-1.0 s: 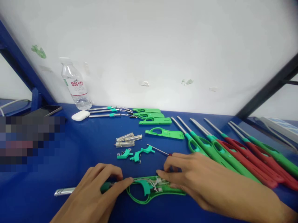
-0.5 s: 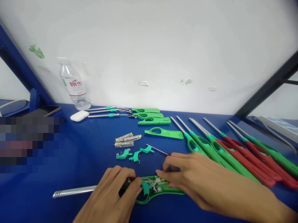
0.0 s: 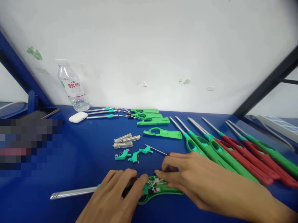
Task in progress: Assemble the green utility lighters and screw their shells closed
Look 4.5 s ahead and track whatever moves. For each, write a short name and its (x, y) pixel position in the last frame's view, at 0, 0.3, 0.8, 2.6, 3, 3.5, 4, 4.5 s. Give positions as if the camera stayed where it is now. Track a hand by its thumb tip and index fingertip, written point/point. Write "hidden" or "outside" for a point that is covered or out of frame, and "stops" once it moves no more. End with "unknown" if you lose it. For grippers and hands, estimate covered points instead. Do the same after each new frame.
green lighter shell cover: (163, 133) (163, 133) (163, 133) (163, 133) (163, 132) (159, 143) (154, 174) (152, 185)
right hand: (172, 179)/(163, 186) (173, 182)/(163, 185) (174, 181)/(166, 184) (168, 150)/(160, 145) (170, 137)/(163, 130) (167, 145)/(161, 141) (157, 187)/(151, 168) (156, 208)/(149, 182)

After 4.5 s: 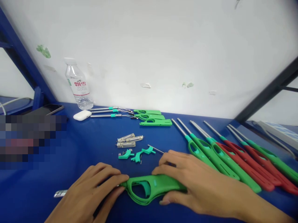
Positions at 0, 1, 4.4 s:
left hand: (123, 188)/(129, 176) (118, 193)/(126, 182) unknown
right hand: (159, 208)/(152, 182) (158, 199)/(149, 181) (154, 200)/(144, 178)

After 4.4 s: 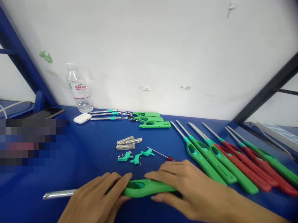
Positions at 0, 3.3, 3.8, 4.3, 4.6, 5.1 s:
green utility lighter with metal nozzle: (129, 189) hidden hidden (119, 189) (119, 184) (119, 184)
small screw: hidden (151, 172) (153, 169) (155, 166) (157, 169) (158, 172)
right hand: (152, 202)/(143, 180) (154, 166)/(152, 170) (151, 168)/(152, 172) (155, 162)/(157, 169) (156, 166)/(158, 174) (157, 169)/(159, 177)

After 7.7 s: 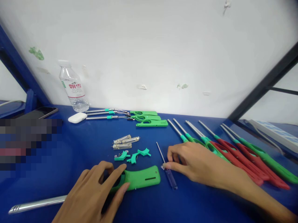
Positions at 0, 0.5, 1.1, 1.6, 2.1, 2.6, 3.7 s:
small screwdriver with purple and red handle: (166, 167) (170, 157) (175, 150) (172, 156) (171, 155) (169, 161) hidden
left hand: (122, 186)/(125, 167) (126, 187)/(126, 166) (128, 187)/(125, 166) (128, 187)/(126, 166) (128, 188)/(126, 166) stops
right hand: (164, 166)/(174, 167) (173, 158)/(176, 162) (175, 136)/(175, 142) (173, 143)/(171, 149) (167, 146)/(168, 144) (172, 156)/(159, 144) (173, 157)/(158, 150)

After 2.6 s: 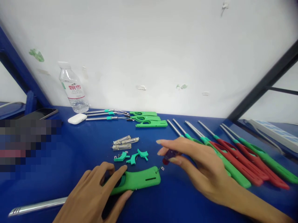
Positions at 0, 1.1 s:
right hand: (171, 156)/(157, 144) (171, 158)/(156, 151)

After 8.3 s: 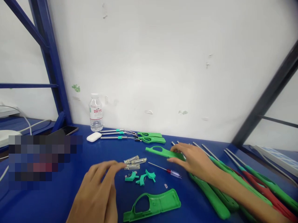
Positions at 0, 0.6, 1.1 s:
green lighter shell half: (166, 153) (167, 153) (161, 210)
right hand: (168, 159)/(171, 154) (172, 150)/(171, 156) (166, 199)/(162, 206)

